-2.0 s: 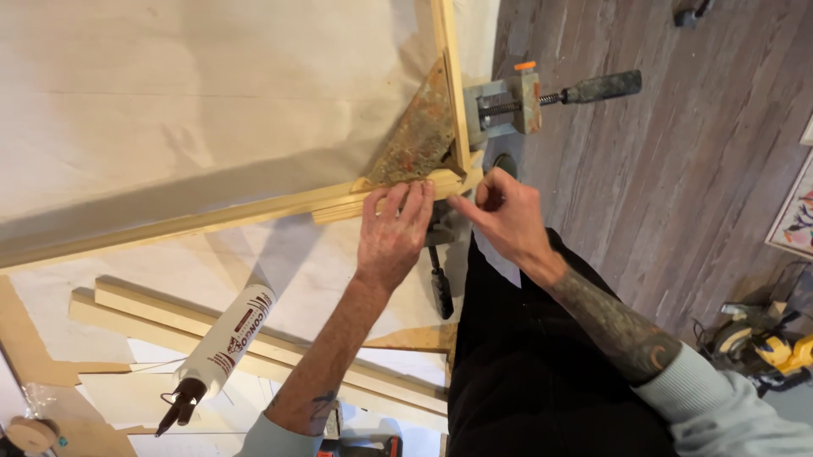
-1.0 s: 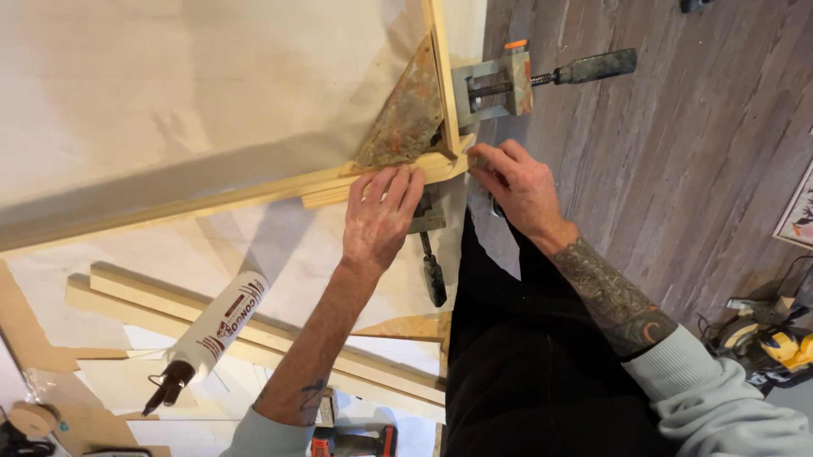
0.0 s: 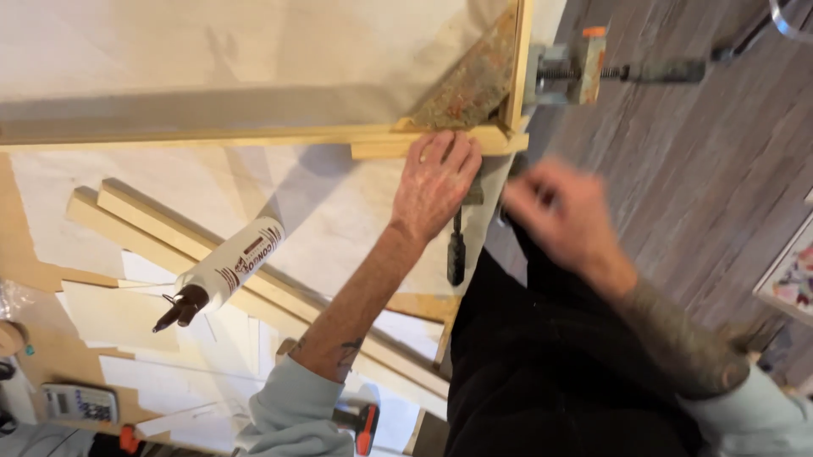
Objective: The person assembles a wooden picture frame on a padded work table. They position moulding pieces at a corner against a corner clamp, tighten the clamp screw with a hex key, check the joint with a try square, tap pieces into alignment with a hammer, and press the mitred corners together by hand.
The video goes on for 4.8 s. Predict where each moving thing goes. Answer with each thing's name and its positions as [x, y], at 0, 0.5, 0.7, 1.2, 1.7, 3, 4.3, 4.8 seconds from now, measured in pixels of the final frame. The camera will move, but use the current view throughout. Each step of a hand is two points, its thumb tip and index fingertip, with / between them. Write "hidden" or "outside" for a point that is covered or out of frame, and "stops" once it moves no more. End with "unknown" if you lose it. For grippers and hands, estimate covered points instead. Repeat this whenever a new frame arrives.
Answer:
metal corner clamp with two screw handles: [480, 86] [488, 82] [482, 82] [469, 79] [462, 78] [447, 86] [436, 87] [438, 82]
long pine moulding strip: [248, 136] [265, 135] [271, 137] [273, 151] [261, 167] [258, 179] [277, 173] [255, 179]
left hand: [465, 174]/[474, 145] [468, 178]/[482, 149] [467, 177]/[484, 148] [463, 173]/[480, 144] [463, 172]/[478, 142] [448, 177]/[466, 147] [444, 175]/[462, 137] [447, 172]/[459, 137]
right hand: [503, 211]/[511, 209] [448, 289]/[472, 271] [450, 282]/[472, 270] [470, 274]/[463, 275] [482, 261]/[465, 264] [472, 268]/[462, 281] [468, 257]/[446, 281] [448, 242]/[441, 262]

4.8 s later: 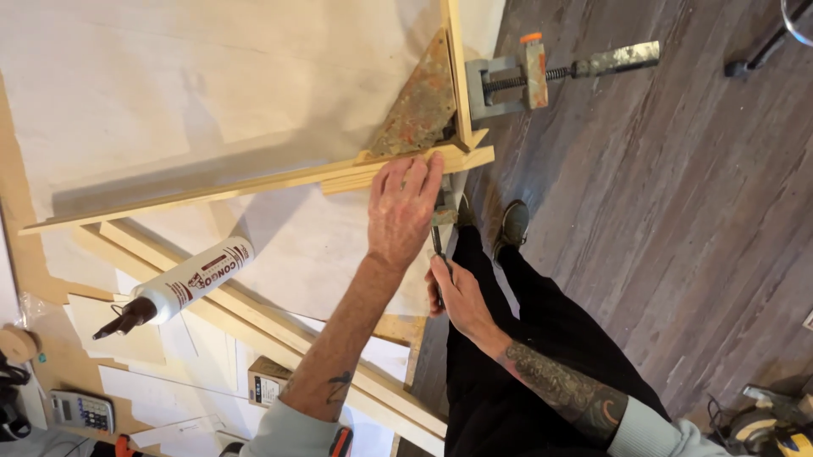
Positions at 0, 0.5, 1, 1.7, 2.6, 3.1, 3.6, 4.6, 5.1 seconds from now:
metal corner clamp with two screw handles: [427, 108] [437, 118] [439, 132] [420, 124] [420, 124] [438, 129] [447, 132] [429, 141] [433, 133]
long pine moulding strip: [241, 189] [241, 189] [231, 189] [257, 179] [258, 180] [255, 184] [259, 180] [286, 184] [275, 178]
long pine moulding strip: [457, 63] [457, 63] [457, 63] hidden hidden [442, 34] stops
short pine spacer block: [406, 171] [410, 177] [410, 186] [398, 193] [402, 192] [395, 197] [393, 196] [398, 197] [402, 192]
left hand: [427, 187]/[436, 153] [429, 194]/[438, 157] [432, 197]/[438, 163] [445, 191]/[439, 160] [442, 199]/[456, 155] [449, 203]/[452, 162] [440, 207]/[452, 161] [437, 195]/[459, 154] [435, 198]/[458, 156]
right hand: [435, 260]/[430, 280] [453, 275]/[434, 297] [457, 278]/[446, 310] unknown

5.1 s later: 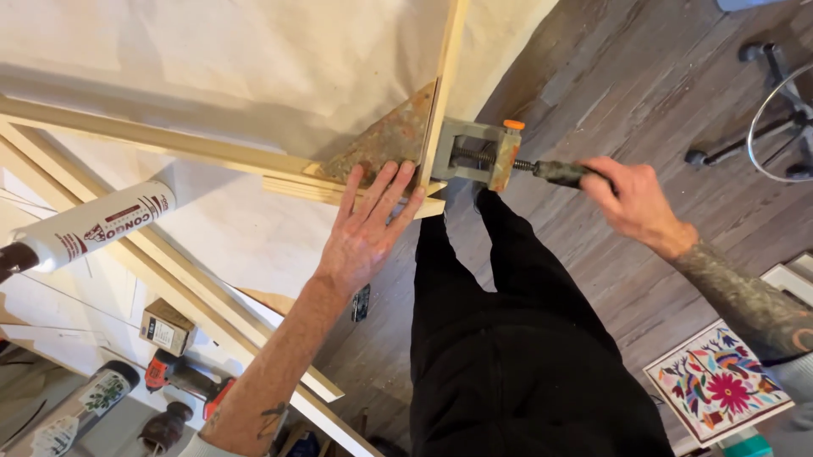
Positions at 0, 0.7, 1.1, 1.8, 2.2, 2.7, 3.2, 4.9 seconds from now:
metal corner clamp with two screw handles: [396, 140] [399, 140] [393, 136] [392, 139] [389, 140] [378, 144] [372, 161] [271, 352]
long pine moulding strip: [203, 150] [195, 151] [191, 152] [175, 155] [170, 163] [110, 353] stops
short pine spacer block: [349, 197] [348, 199] [345, 195] [341, 197] [338, 199] [379, 229] stops
left hand: [385, 222]/[418, 190] [392, 221]/[419, 189] [389, 221]/[413, 189] [389, 219]/[411, 186] [388, 216]/[408, 182] [375, 236]/[366, 202] [360, 277]/[350, 289] [406, 420]/[397, 413]
right hand: [587, 187]/[583, 180] [588, 166]/[573, 178] [543, 181]/[549, 163] [525, 159]/[541, 151] [525, 167]/[542, 161] [513, 185]/[529, 157] [536, 175]/[558, 161] unknown

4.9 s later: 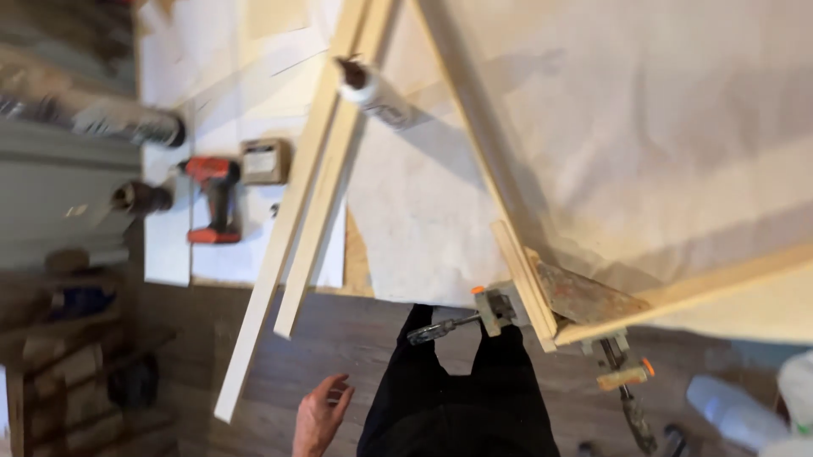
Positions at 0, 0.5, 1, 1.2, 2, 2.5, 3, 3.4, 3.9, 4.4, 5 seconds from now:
wooden-handled hammer: hidden hidden [439, 259] [435, 257] [446, 224] stops
metal corner clamp with two screw handles: [578, 302] [578, 302] [578, 302] [578, 302] [639, 365] [683, 375] [724, 382] stops
long pine moulding strip: [473, 133] [473, 133] [473, 133] [473, 133] [473, 133] [473, 133] [473, 133] [473, 133] [575, 145] [566, 137] [568, 142]
left hand: [352, 388]/[347, 374] [328, 397]/[321, 414] [317, 356]/[316, 353] [306, 347]/[306, 341] [463, 376]/[458, 336] [490, 362]/[465, 360] [512, 383]/[522, 355] [597, 272]/[634, 277] [632, 273]/[632, 264] [626, 278]/[621, 269] [628, 282]/[630, 272]

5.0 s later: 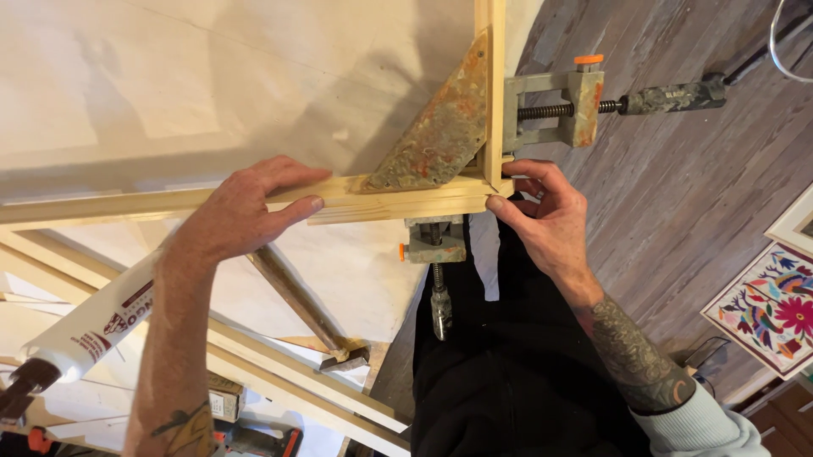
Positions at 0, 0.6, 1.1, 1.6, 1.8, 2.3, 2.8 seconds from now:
long pine moulding strip: [191, 203] [223, 206] [217, 199] [220, 206] [192, 205] [191, 220] [201, 226]
long pine moulding strip: [493, 74] [493, 74] [485, 67] [482, 53] [477, 17] outside outside
left hand: [320, 206]/[326, 175] [456, 245]/[463, 201] [457, 240]/[461, 200] [457, 238]/[459, 204] [457, 242]/[461, 207] [449, 246]/[455, 212] [458, 252]/[463, 217]
right hand: [493, 200]/[506, 167] [500, 184]/[514, 172] [485, 182]/[505, 181] [479, 192]/[498, 188] [480, 187]/[497, 181] [454, 141]/[472, 66] outside

